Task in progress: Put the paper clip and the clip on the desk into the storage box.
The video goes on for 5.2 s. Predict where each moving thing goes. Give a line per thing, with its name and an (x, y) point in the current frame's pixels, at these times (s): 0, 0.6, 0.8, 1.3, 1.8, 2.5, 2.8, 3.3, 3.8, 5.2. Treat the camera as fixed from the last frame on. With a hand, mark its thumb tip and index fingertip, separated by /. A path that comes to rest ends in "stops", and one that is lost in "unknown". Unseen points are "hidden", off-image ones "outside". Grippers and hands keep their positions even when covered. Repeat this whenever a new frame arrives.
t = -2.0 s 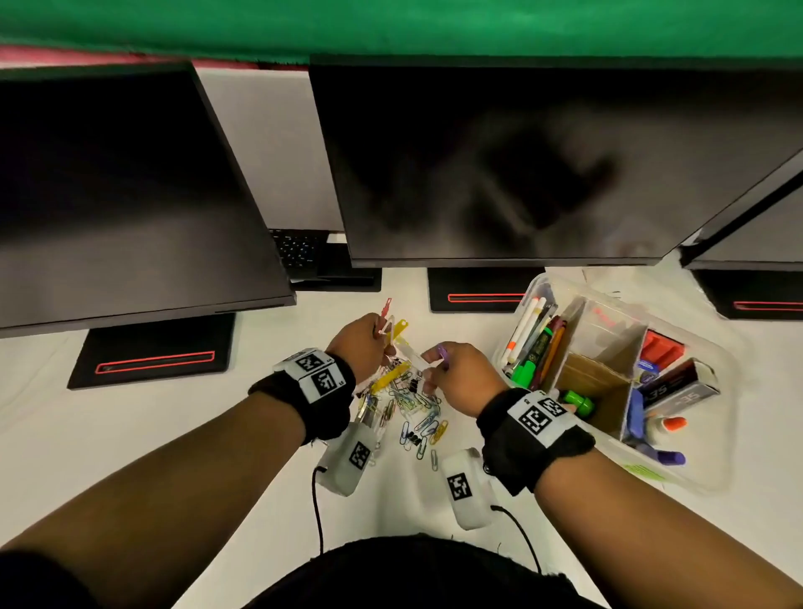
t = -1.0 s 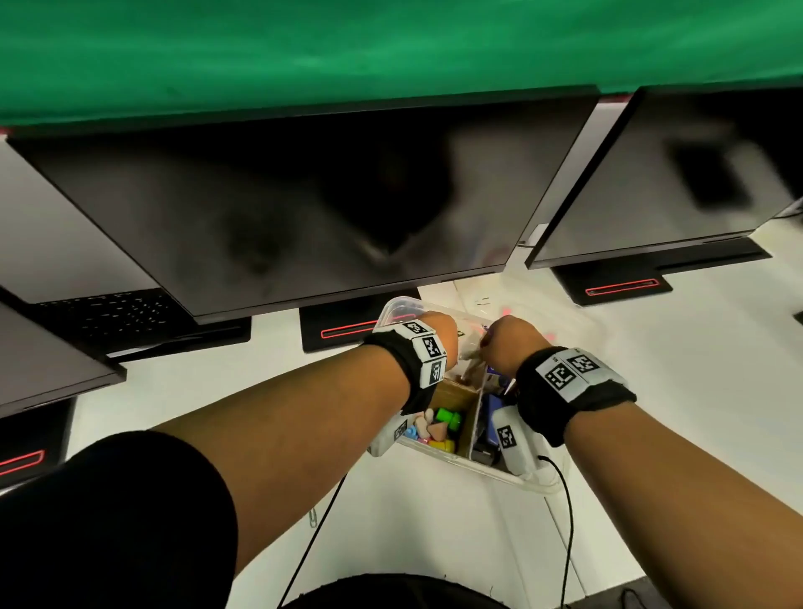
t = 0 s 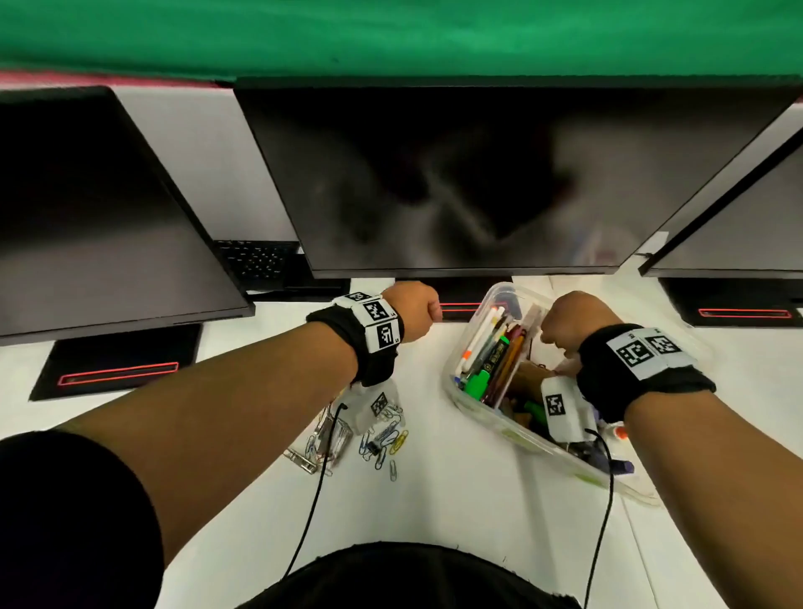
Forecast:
long yellow clip: (345, 385) (345, 385) (345, 385) (345, 385) (345, 385) (345, 385) (345, 385) (345, 385) (345, 385) (363, 386)
bunch of silver metal clips: (321, 443) (321, 443) (321, 443) (328, 431) (316, 421) (307, 423) (312, 417) (338, 376) (367, 369) (387, 370)
silvery white long clips: hidden hidden (263, 387) (263, 387) (263, 387) (263, 387) (258, 377) (281, 370) (304, 363) (312, 372)
left hand: (426, 312)/(440, 317) (308, 441)/(317, 428) (300, 467)/(310, 442) (313, 435)/(323, 423) (269, 412)/(288, 403) (274, 388)/(253, 373) (278, 378)/(262, 374) (285, 383)/(282, 378) (295, 383)/(307, 366) (299, 385)/(303, 375)
right hand: (546, 330)/(549, 329) (386, 393)/(396, 394) (384, 394)/(399, 392) (374, 398)/(372, 398) (336, 440)/(320, 440) (323, 426)/(315, 411) (330, 414)/(321, 408) (347, 376)/(342, 381) (374, 370)/(366, 369) (385, 380)/(379, 367)

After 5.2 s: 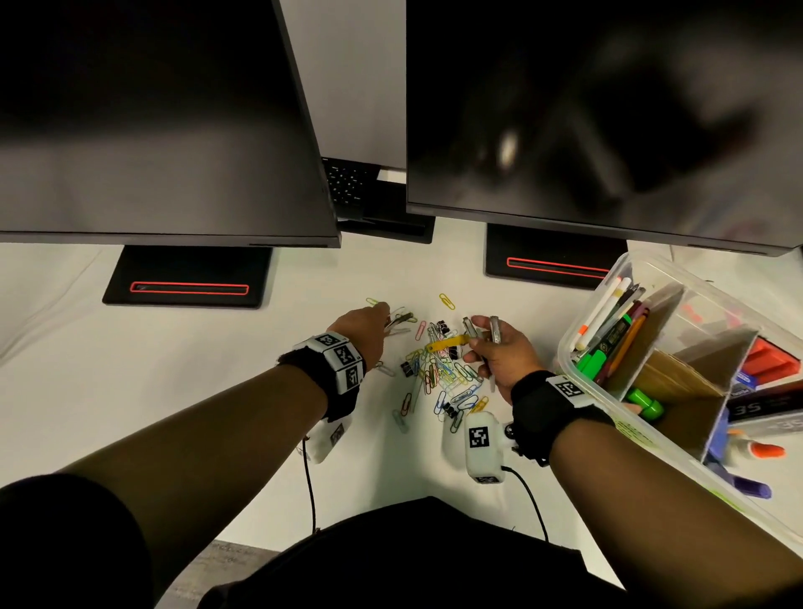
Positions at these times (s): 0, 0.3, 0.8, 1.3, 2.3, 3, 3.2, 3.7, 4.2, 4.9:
long yellow clip: (448, 343) (436, 344) (461, 316) (730, 310) hidden hidden hidden hidden hidden hidden
bunch of silver metal clips: (483, 331) (450, 335) (478, 306) (745, 299) hidden hidden hidden hidden hidden hidden
silvery white long clips: (398, 320) (389, 315) (453, 273) (686, 282) hidden hidden hidden hidden hidden hidden
white wire clip: hidden hidden hidden hidden hidden hidden hidden (457, 364) (472, 350) (439, 311)
left hand: (377, 330)/(380, 319) (379, 324)/(376, 325) (446, 282)/(436, 293) (658, 288)/(681, 296) (631, 292)/(648, 303) (371, 379)/(382, 380) (358, 381)/(372, 374) (414, 349)/(445, 331) (429, 351)/(440, 344) (407, 328)/(415, 309)
right hand: (472, 340)/(466, 324) (458, 350)/(454, 332) (460, 317)/(457, 327) (690, 313)/(686, 329) (662, 302)/(668, 301) (428, 395)/(405, 390) (416, 397)/(403, 393) (469, 365)/(465, 364) (471, 352)/(464, 348) (419, 314)/(422, 319)

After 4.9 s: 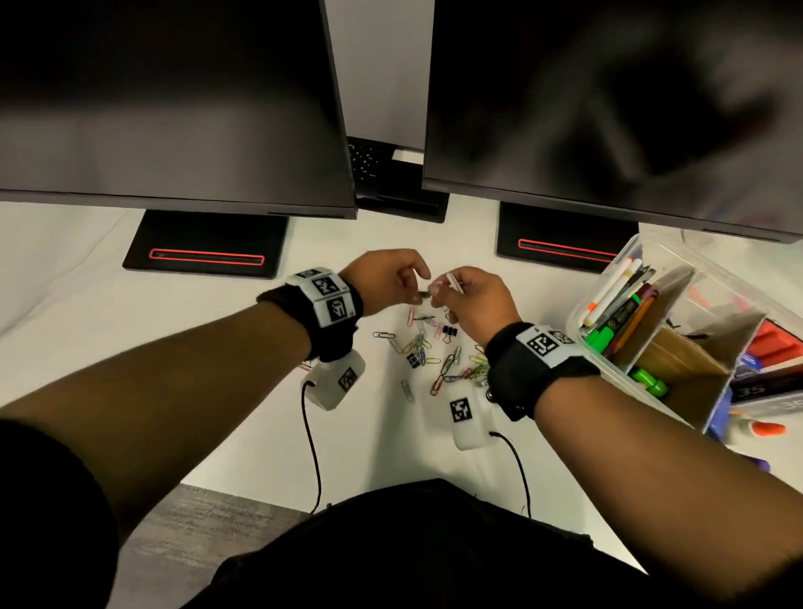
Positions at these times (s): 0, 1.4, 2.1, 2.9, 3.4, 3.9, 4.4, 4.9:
white wire clip: (452, 284) (639, 247) hidden hidden hidden hidden hidden hidden
bunch of paper clips and binder clips: (439, 354) (439, 354) (439, 354) (439, 354) (440, 317) (431, 328) (443, 358) (447, 356)
left hand: (419, 300)/(427, 282) (441, 334)/(434, 323) (412, 315)/(420, 295) (399, 410)/(424, 311) (410, 308)/(403, 259) (410, 340)/(410, 301) (396, 321)/(384, 276) (443, 392)/(431, 319)
right hand: (431, 286)/(435, 291) (653, 246)/(660, 250) (671, 274)/(685, 277) (457, 406)/(469, 329) (462, 296)/(470, 273) (457, 350)/(436, 310) (464, 413)/(485, 333) (447, 380)/(466, 319)

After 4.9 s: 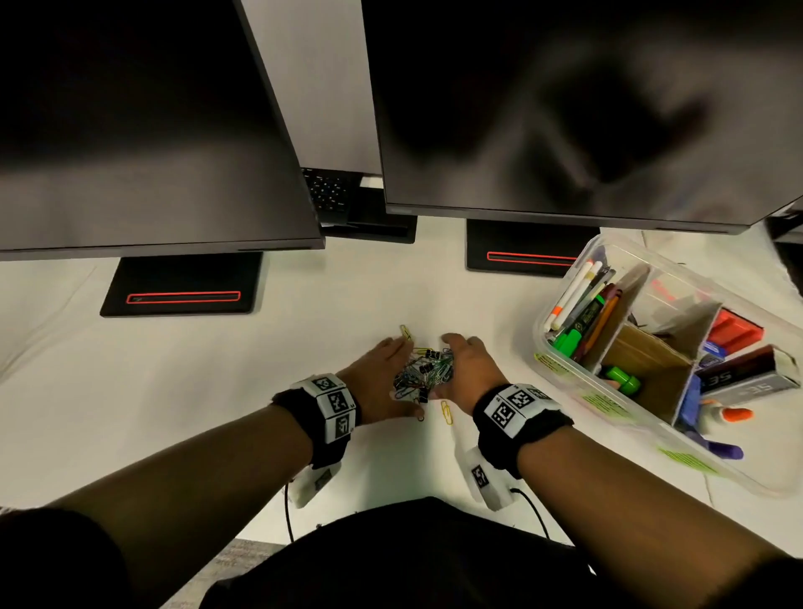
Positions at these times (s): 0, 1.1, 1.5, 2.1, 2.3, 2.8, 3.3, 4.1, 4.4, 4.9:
bunch of paper clips and binder clips: (424, 373) (438, 331) (520, 272) (677, 296) (659, 328) hidden hidden hidden hidden hidden
small bunch of paper clips and binder clips: hidden (439, 399) (439, 399) (439, 399) (439, 399) (439, 399) (428, 387) (420, 363) (423, 375) (425, 374)
left hand: (424, 409)/(408, 337) (432, 332)/(438, 325) (518, 278)/(521, 270) (675, 303)/(675, 280) (645, 300)/(663, 287) (484, 276)/(493, 280) (380, 411)/(391, 366) (402, 364)/(412, 321) (414, 391)/(414, 345) (429, 383)/(419, 364)
right hand: (429, 396)/(443, 334) (450, 331)/(442, 328) (534, 279)/(523, 276) (679, 307)/(680, 293) (693, 327)/(679, 300) (508, 308)/(510, 311) (441, 445)/(455, 369) (409, 394)/(420, 334) (425, 407)/(429, 340) (426, 383)/(428, 364)

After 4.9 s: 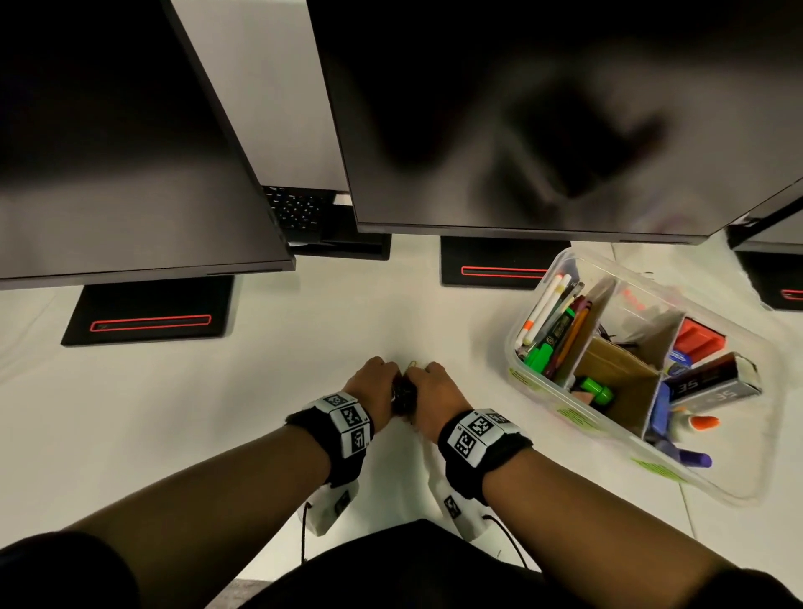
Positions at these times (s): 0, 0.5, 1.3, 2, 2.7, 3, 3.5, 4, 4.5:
small bunch of paper clips and binder clips: (403, 393) (429, 337) (640, 301) hidden hidden hidden hidden hidden hidden
few colored paper clips: hidden (415, 397) (415, 397) (415, 397) (411, 389) (407, 381) (406, 391) stops
left hand: (406, 403)/(396, 383) (422, 341)/(423, 329) (630, 309)/(628, 298) (467, 310)/(468, 298) (411, 399)/(405, 365) (400, 373)/(406, 347) (410, 407)/(396, 375) (402, 389)/(404, 376) (390, 396)/(386, 403)
right hand: (403, 403)/(405, 382) (440, 337)/(431, 335) (649, 315)/(640, 301) (485, 317)/(474, 310) (420, 400)/(420, 393) (419, 379)/(416, 351) (421, 404)/(407, 375) (410, 398)/(410, 382) (418, 383)/(417, 387)

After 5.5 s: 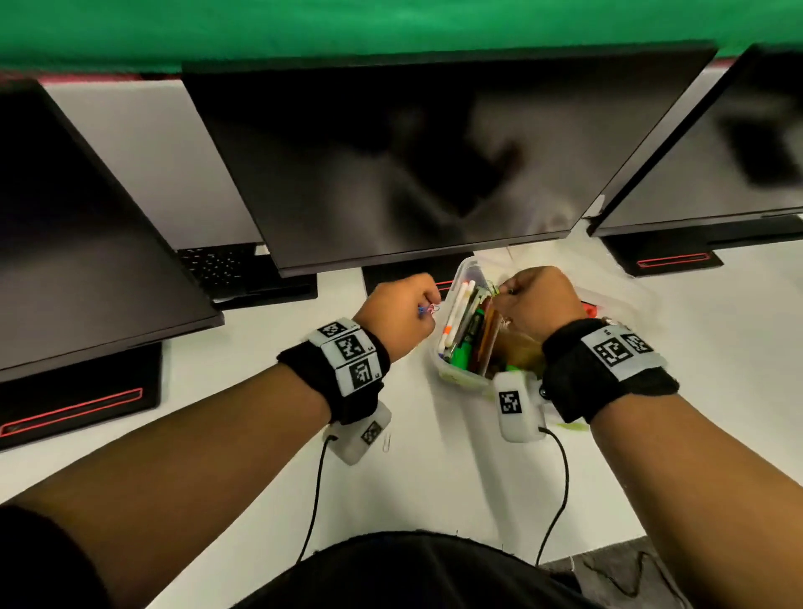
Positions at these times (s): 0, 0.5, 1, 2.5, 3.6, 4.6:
few colored paper clips: (428, 309) (545, 301) hidden hidden hidden hidden
single pale paper clip: (386, 442) (386, 442) (386, 442) (365, 411) (486, 284) hidden
left hand: (425, 311)/(437, 302) (520, 282)/(526, 276) (399, 290)/(412, 287) (362, 411)/(353, 420) (479, 293)/(488, 293) (438, 332)/(431, 293)
right hand: (497, 296)/(497, 304) (530, 299)/(546, 301) (450, 280)/(441, 282) (378, 414)/(373, 417) (535, 295)/(522, 295) (607, 362)/(603, 342)

